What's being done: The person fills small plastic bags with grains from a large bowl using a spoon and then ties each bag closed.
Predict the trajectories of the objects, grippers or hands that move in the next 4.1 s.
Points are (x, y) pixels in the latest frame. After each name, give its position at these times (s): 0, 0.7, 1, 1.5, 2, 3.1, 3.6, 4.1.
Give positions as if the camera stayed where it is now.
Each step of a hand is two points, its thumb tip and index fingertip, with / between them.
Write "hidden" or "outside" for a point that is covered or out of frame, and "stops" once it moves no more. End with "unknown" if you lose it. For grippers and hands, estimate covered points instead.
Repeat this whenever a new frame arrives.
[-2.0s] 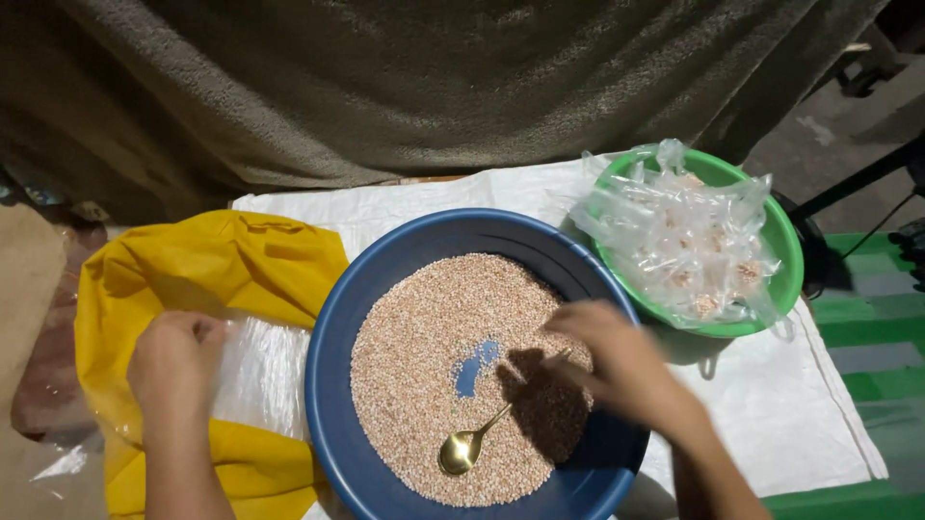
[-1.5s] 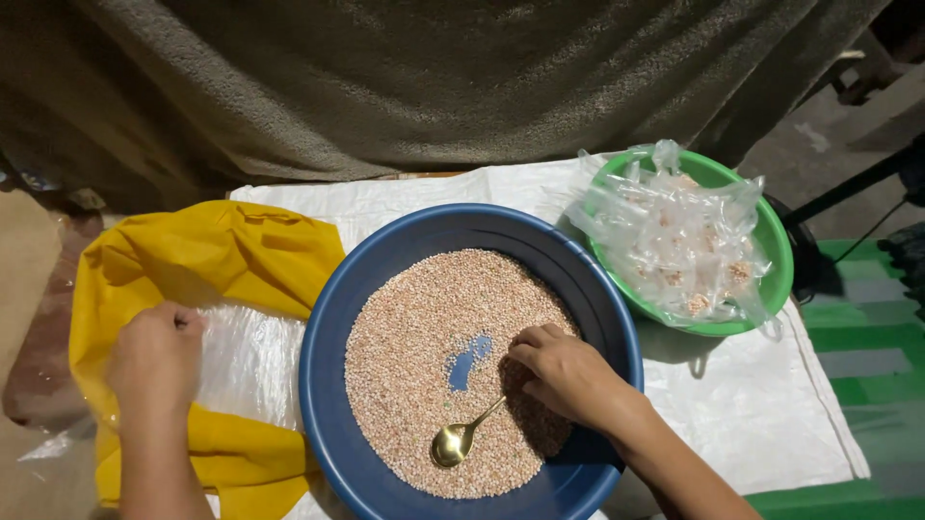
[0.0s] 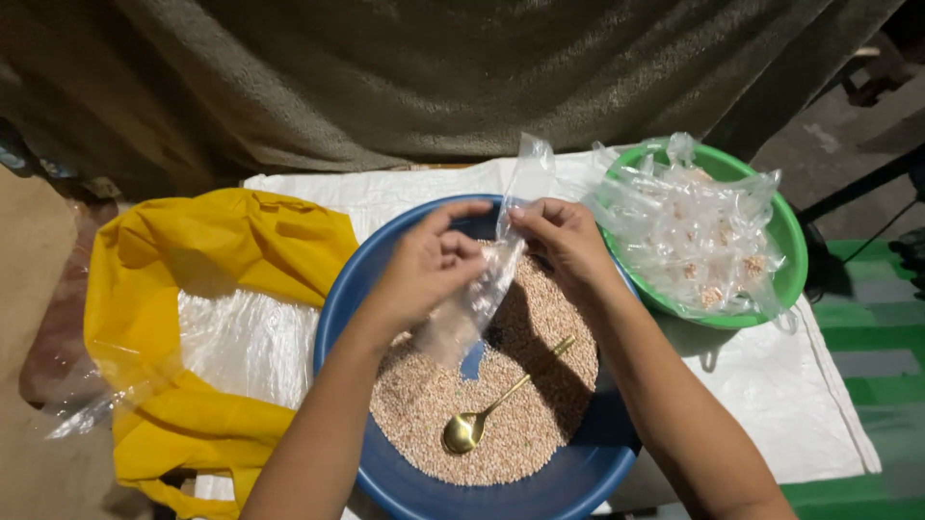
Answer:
gold metal spoon: (500, 400) (498, 406) (504, 385) (519, 274) (591, 198) (560, 269) (516, 272) (570, 148)
small clear plastic bag: (488, 267) (431, 289) (433, 278) (432, 276) (438, 284) (431, 266) (425, 269) (433, 266)
left hand: (485, 271)/(485, 215) (476, 234)/(456, 240) (469, 231)/(456, 217) (471, 236)/(461, 229) (474, 242)/(470, 250) (456, 227)/(445, 212) (464, 233)/(451, 214) (469, 240)/(457, 217)
right hand: (508, 214)/(517, 230) (537, 389)/(524, 368) (541, 371)/(543, 362) (540, 280)/(538, 277) (664, 212)/(644, 194) (614, 248)/(618, 254) (559, 276)/(549, 266) (658, 146)/(636, 120)

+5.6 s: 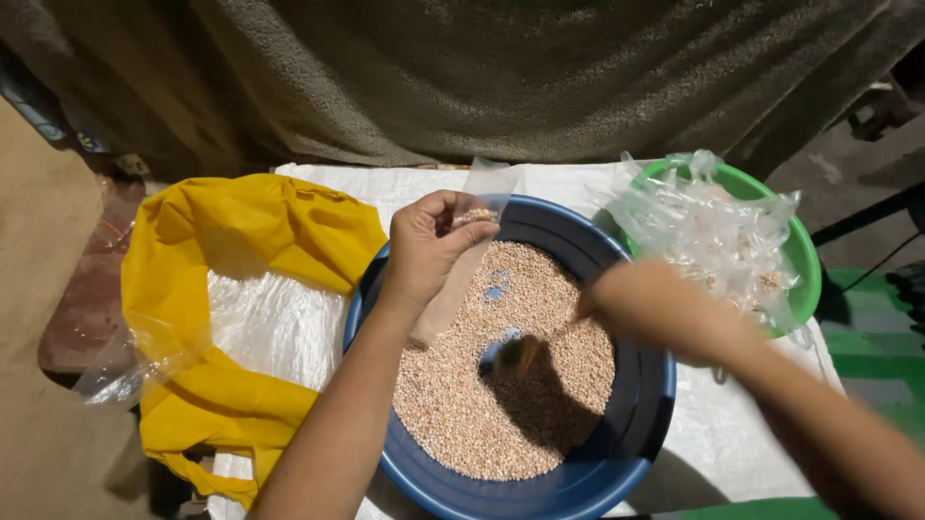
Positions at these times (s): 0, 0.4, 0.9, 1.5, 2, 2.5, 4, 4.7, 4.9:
gold metal spoon: (549, 337) (540, 346) (618, 165) (520, 368) (511, 383) stops
small clear plastic bag: (462, 260) (468, 258) (478, 257) (472, 259) (481, 263) (512, 191) (533, 153) (570, 193) (583, 174)
left hand: (500, 227)/(485, 206) (506, 238)/(494, 209) (504, 240)/(498, 213) (505, 227)/(492, 203) (513, 245)/(505, 229) (519, 259)/(508, 268) (509, 238)/(516, 272) (533, 257)/(534, 295) (530, 253)/(531, 290)
right hand: (615, 307)/(589, 309) (583, 337)/(573, 331) (690, 166)/(673, 153) (560, 350)/(555, 351) (502, 230)/(505, 224) (531, 141)/(541, 139) (611, 56)/(619, 19) (607, 50)/(571, 106) outside/(652, 54)

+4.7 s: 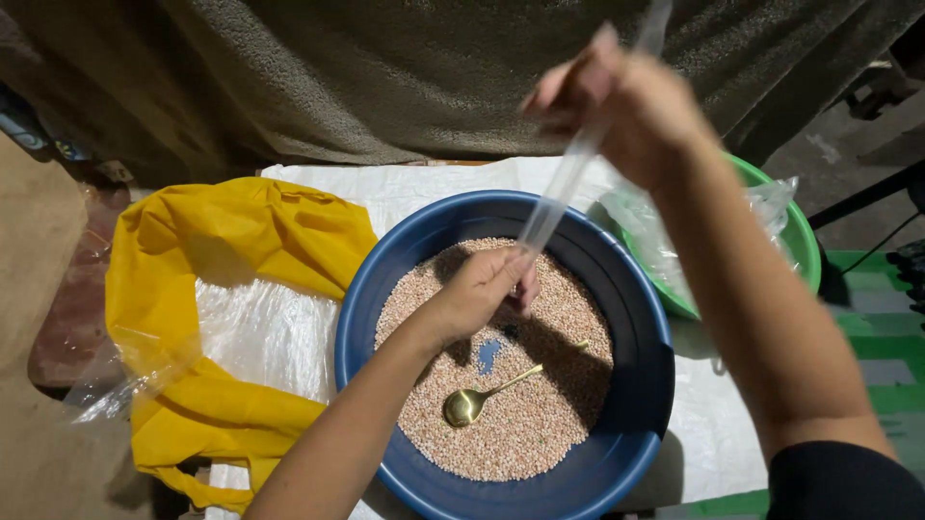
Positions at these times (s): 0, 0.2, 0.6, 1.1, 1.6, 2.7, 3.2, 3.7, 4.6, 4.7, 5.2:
small clear plastic bag: (561, 188) (574, 167) (538, 146) (550, 168) (553, 184) (480, 204) (482, 186) (485, 179) (508, 184) (588, 144) (731, 281)
left hand: (525, 254)/(527, 293) (522, 250)/(524, 288) (505, 237)/(517, 262) (523, 249)/(526, 280) (551, 282)/(526, 277) (502, 178)/(488, 186) (490, 180)/(487, 173) (477, 179)/(480, 173) (492, 172)/(498, 180) (487, 167)/(492, 167) (476, 169)/(479, 161)
right hand: (594, 37)/(558, 97) outside/(641, 40) (496, 230)/(459, 223) (584, 45)/(590, 103) (621, 4)/(572, 81) (521, 175)/(522, 198) (523, 155)/(511, 153) (480, 202)/(488, 188) (538, 174)/(533, 162) (627, 139)/(623, 122) (763, 264)/(779, 230)

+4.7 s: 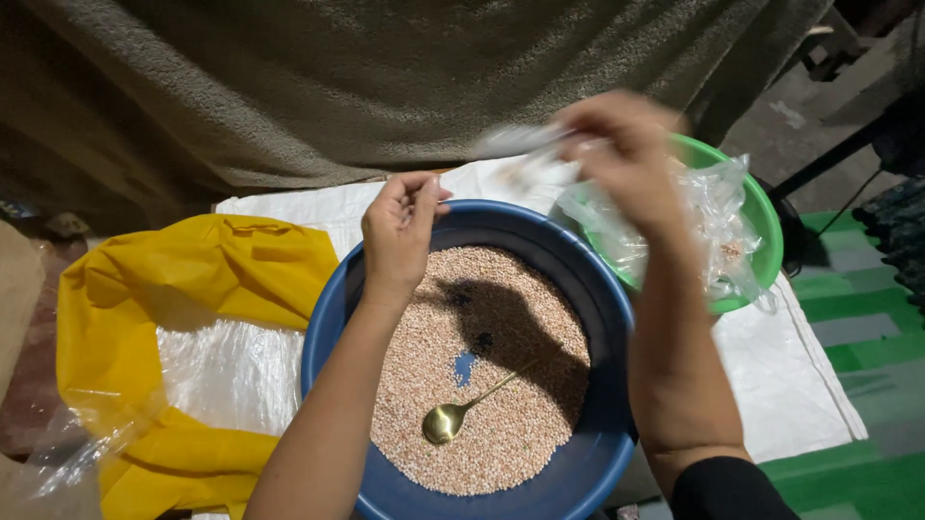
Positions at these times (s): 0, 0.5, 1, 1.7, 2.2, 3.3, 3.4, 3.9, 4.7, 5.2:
gold metal spoon: (483, 396) (483, 396) (483, 396) (483, 396) (483, 396) (483, 396) (483, 396) (495, 399) (485, 337) (591, 215)
small clear plastic bag: (532, 150) (700, 265) hidden hidden hidden hidden hidden hidden hidden hidden
small clear plastic bag: hidden hidden hidden (194, 293) (165, 282) (446, 291) (456, 268) (415, 256) (413, 273) (428, 288)
left hand: (435, 184)/(442, 183) (417, 191)/(419, 183) (234, 360)/(218, 354) (183, 294)/(162, 297) (191, 292)/(177, 293) (500, 290)/(478, 234) (488, 266)/(474, 252) (429, 203)/(429, 209) (443, 220)/(432, 196) (473, 260)/(458, 214)
right hand: (569, 141)/(563, 125) (728, 245)/(740, 209) (531, 384)/(519, 350) (527, 387)/(516, 353) (529, 389)/(518, 359) (491, 274)/(486, 270) (496, 267)/(489, 258) (536, 371)/(531, 361) (526, 324)/(516, 327) (681, 221)/(649, 209)

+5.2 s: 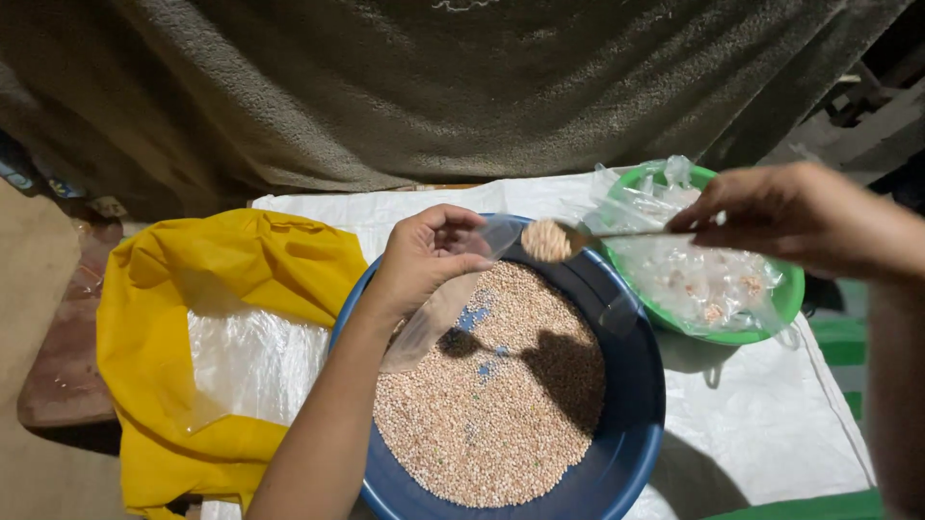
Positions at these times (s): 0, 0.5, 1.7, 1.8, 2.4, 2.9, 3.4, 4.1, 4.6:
gold metal spoon: (614, 234) (610, 208) (496, 409) stops
small clear plastic bag: (448, 293) (453, 289) (468, 255) (468, 257) (459, 266) (504, 150) (522, 144) (565, 194) (567, 157)
left hand: (494, 270)/(483, 225) (497, 275)/(489, 215) (484, 237)/(468, 192) (486, 239)/(471, 195) (482, 254)/(495, 238) (494, 251)/(508, 271) (501, 247)/(510, 266) (523, 259)/(505, 301) (506, 249)/(506, 288)
right hand: (700, 248)/(668, 234) (692, 211)/(664, 203) (558, 355)/(532, 328) (528, 285)/(513, 249) (461, 216)/(468, 214) (558, 12)/(591, 31) (487, 210)/(469, 182) (634, 57)/(618, 113) (496, 246)/(466, 230)

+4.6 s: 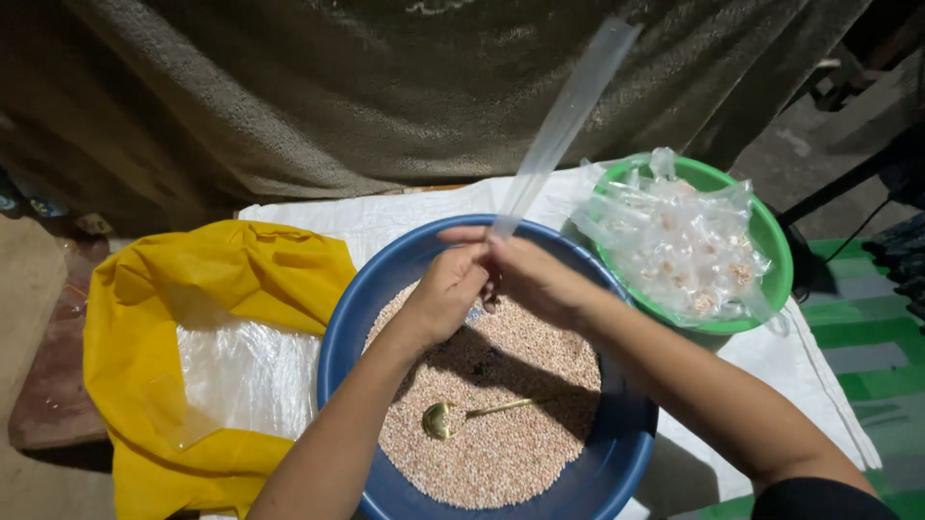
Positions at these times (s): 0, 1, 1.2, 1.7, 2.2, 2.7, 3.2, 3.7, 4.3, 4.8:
small clear plastic bag: (546, 156) (465, 189) (437, 177) (471, 236) (474, 225) (462, 197) (474, 199) (472, 193) (702, 135) hidden
left hand: (491, 251)/(493, 289) (451, 191)/(440, 201) (435, 159)/(426, 165) (502, 215)/(494, 213) (489, 217)/(476, 204) (476, 196)/(471, 188) (468, 194)/(469, 189) (476, 189)/(481, 193) (491, 198)/(495, 191) (475, 288)/(483, 284)
right hand: (480, 248)/(450, 233) (519, 155)/(510, 196) (505, 173)/(516, 216) (495, 185)/(486, 207) (494, 187)/(488, 182) (507, 167)/(505, 130) (475, 204)/(477, 198) (481, 207)/(479, 188) (730, 137)/(720, 132) (550, 402)/(532, 373)

